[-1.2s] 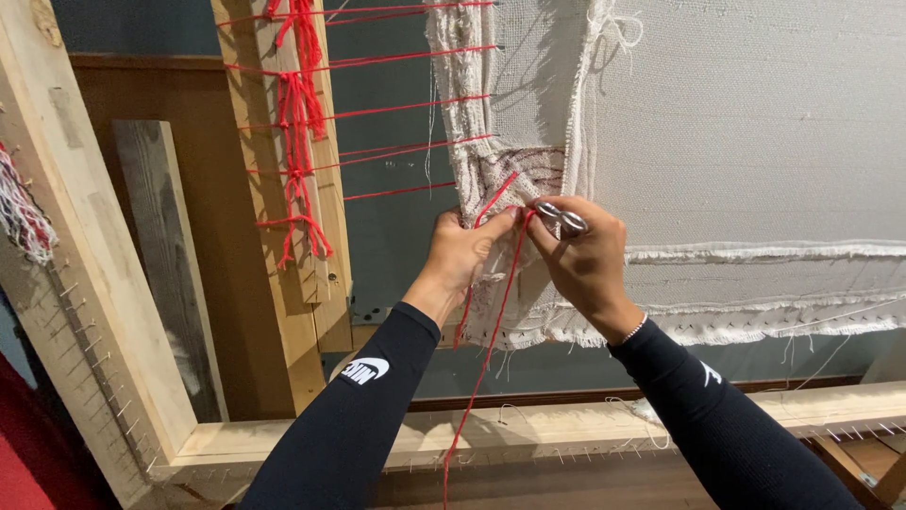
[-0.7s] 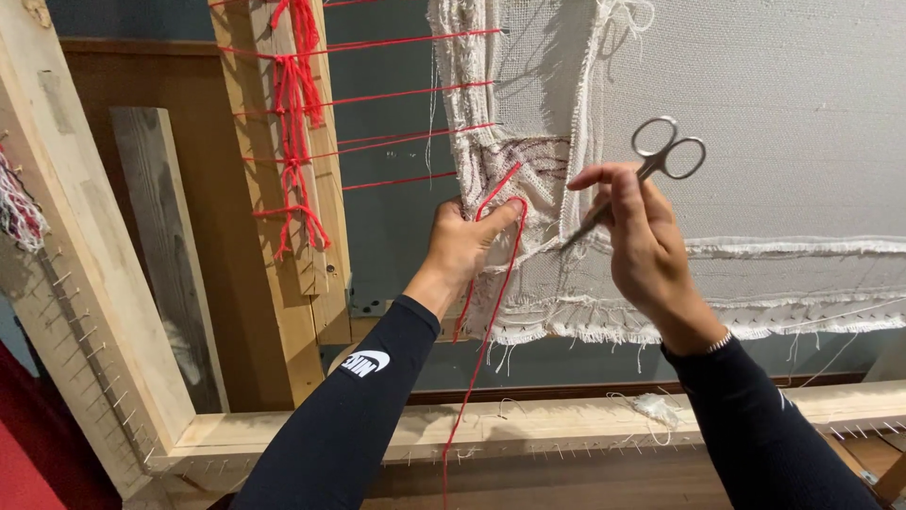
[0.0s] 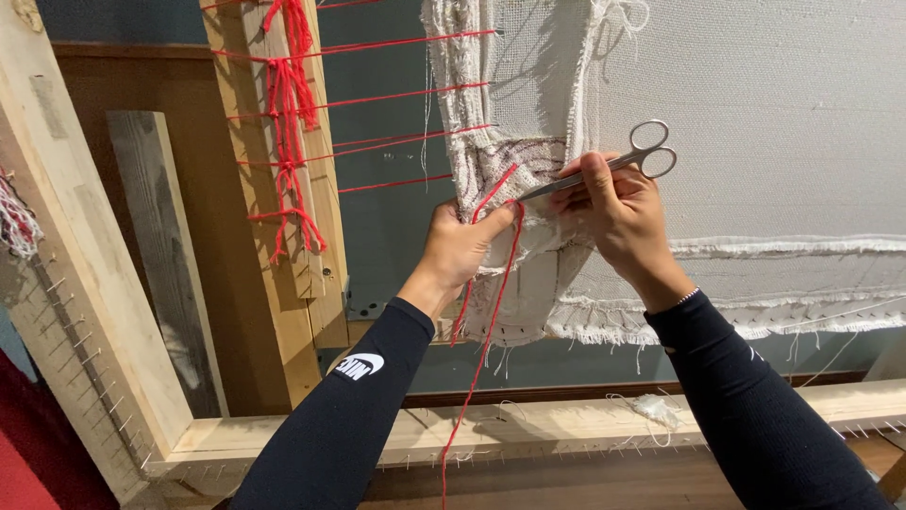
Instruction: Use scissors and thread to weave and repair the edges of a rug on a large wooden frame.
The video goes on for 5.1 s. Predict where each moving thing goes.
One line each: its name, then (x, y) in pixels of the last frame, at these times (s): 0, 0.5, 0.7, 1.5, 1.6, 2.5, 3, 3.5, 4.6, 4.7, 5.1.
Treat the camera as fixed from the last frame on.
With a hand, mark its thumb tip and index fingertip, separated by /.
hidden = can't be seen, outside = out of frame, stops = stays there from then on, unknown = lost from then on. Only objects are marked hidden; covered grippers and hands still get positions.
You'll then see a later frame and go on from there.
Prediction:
small silver scissors: (602, 169) (596, 184) (588, 195) (581, 199) (574, 204) (597, 209) (600, 203) (634, 185) (470, 268) (448, 275) (429, 251)
long strand of red yarn: (501, 290) (502, 289) (500, 290) (500, 290) (500, 291) (506, 291) (505, 290) (503, 291) (454, 285) (442, 283) (449, 288)
left hand: (512, 211)/(509, 196) (509, 209)/(511, 199) (504, 202)/(509, 198) (504, 207)/(508, 197) (506, 206)/(510, 198) (450, 198)/(485, 207) (484, 201)/(510, 208) (499, 216)/(507, 210) (318, 250)/(333, 254) (334, 251)/(348, 256) (361, 265)/(370, 273)
right hand: (594, 158)/(566, 176) (564, 185)/(555, 180) (549, 198)/(549, 186) (541, 197)/(543, 187) (536, 200)/(539, 190) (552, 205)/(554, 197) (560, 197)/(557, 192) (611, 177)/(588, 192) (445, 248)/(450, 228) (429, 252)/(434, 228) (414, 256)/(411, 239)

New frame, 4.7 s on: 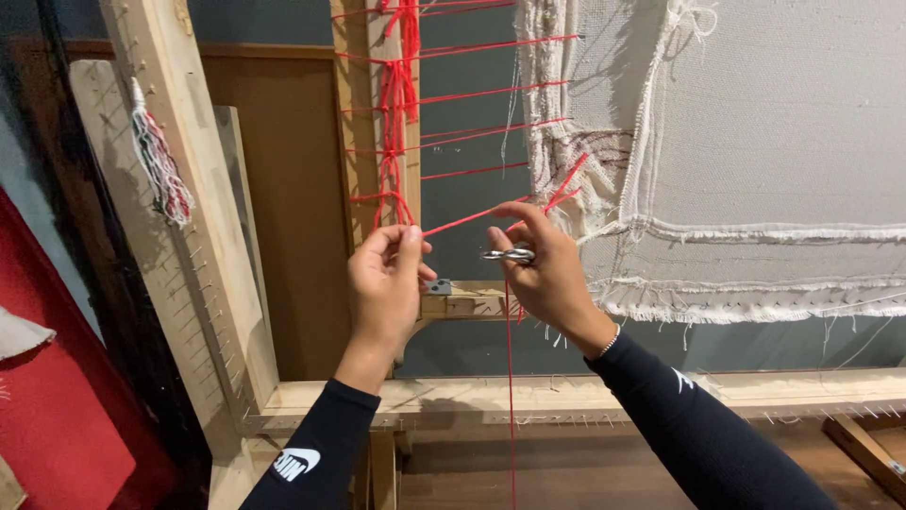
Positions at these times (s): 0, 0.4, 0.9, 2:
small silver scissors: (510, 255) (487, 236) (502, 202) (505, 225)
long strand of red yarn: (504, 262) (505, 268) (504, 275) (514, 282)
left hand: (409, 230)/(418, 237) (427, 246)/(432, 254) (355, 217)/(368, 227) (427, 219)/(435, 220)
right hand: (494, 234)/(498, 212) (473, 239)/(470, 224) (474, 205)/(476, 208) (489, 220)/(494, 207)

